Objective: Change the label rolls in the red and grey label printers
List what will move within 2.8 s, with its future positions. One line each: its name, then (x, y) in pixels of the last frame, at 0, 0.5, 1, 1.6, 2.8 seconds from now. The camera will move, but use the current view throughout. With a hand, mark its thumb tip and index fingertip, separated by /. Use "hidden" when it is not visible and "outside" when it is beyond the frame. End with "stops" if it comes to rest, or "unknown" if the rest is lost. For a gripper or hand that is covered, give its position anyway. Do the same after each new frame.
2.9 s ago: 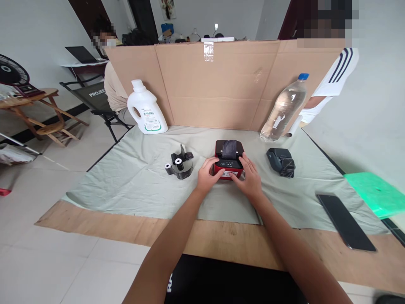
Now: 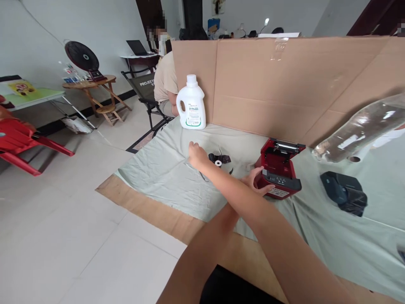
wide black label roll: hidden (221, 168) (239, 163) (278, 178) (282, 180)
right hand: (193, 158)/(189, 150) (208, 160)/(211, 163) (237, 154)/(239, 154) (280, 167)/(282, 164) (312, 153)/(308, 150)

